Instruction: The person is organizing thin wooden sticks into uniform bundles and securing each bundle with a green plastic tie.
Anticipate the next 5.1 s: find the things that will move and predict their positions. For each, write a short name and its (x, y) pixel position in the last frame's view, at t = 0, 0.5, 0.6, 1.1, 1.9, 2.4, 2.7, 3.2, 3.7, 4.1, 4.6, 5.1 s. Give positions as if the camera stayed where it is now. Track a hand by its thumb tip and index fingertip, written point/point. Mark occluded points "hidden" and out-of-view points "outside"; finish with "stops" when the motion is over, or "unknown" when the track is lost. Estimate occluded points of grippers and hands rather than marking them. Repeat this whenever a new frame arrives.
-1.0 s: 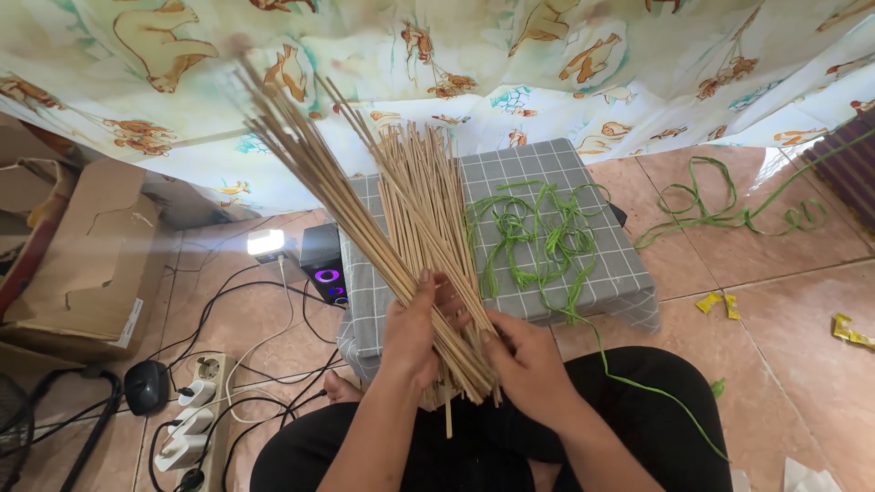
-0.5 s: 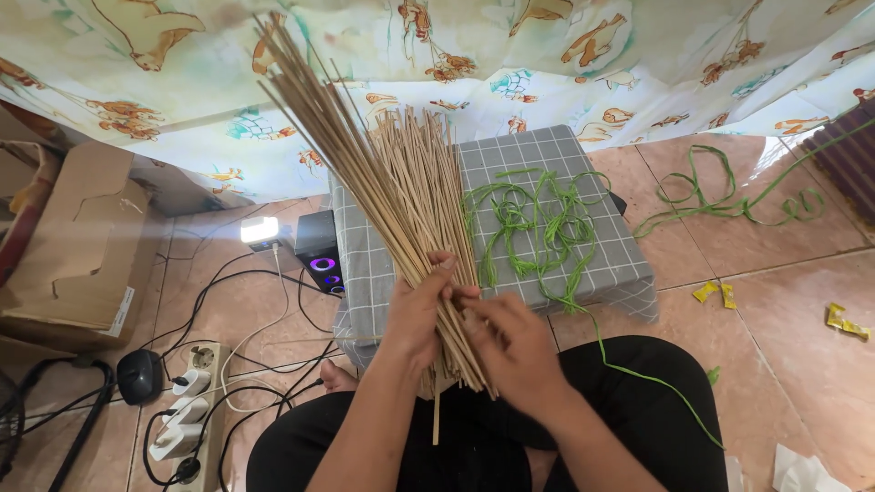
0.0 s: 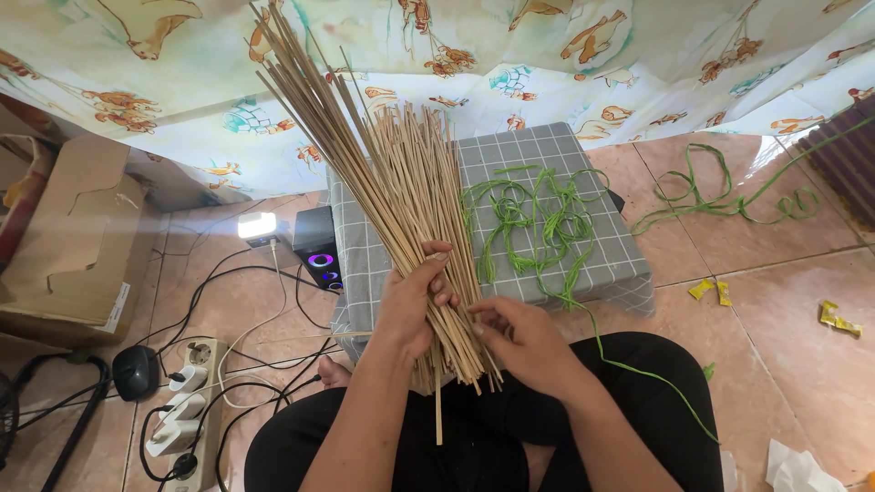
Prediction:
bundle of thin wooden sticks: (380, 208) (394, 205) (399, 205) (407, 210) (347, 183) (345, 190) (384, 196) (411, 196) (343, 197) (270, 215) (257, 243) (257, 245)
single wooden stick: (439, 396) (439, 396) (439, 396) (439, 396) (442, 347) (479, 310) (510, 336) hidden hidden hidden hidden hidden
left hand: (444, 256)/(446, 249) (455, 262)/(457, 251) (456, 264)/(460, 252) (465, 267)/(467, 258) (406, 252)/(412, 237) (395, 265)/(401, 253) (425, 267)/(431, 269) (470, 276)/(482, 274) (440, 271)/(455, 275) (386, 257)/(400, 269) (392, 260)/(403, 274) (373, 256)/(382, 264)
right hand: (481, 333)/(470, 311) (482, 313)/(462, 295) (474, 319)/(457, 298) (449, 341)/(451, 318) (437, 338)/(432, 289) (485, 289)/(473, 272) (506, 283)/(497, 257) (484, 311)/(481, 246) (470, 342)/(484, 259) (477, 328)/(467, 298) (480, 316)/(462, 289) (521, 296)/(479, 296)

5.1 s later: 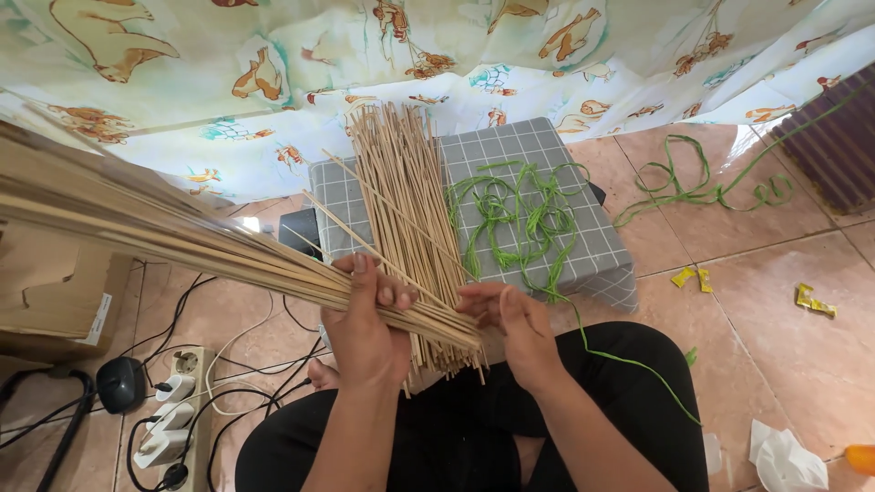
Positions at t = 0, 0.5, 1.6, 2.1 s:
bundle of thin wooden sticks: (232, 249) (221, 253) (272, 184) (376, 208)
green plastic tie: (573, 303) (573, 303) (557, 292) (493, 340)
left hand: (352, 255)/(363, 262) (348, 253)/(360, 257) (413, 266)/(422, 255) (443, 272)/(462, 273)
right hand: (504, 288)/(463, 290) (470, 324)/(464, 318) (563, 273)/(559, 263) (514, 343)/(503, 332)

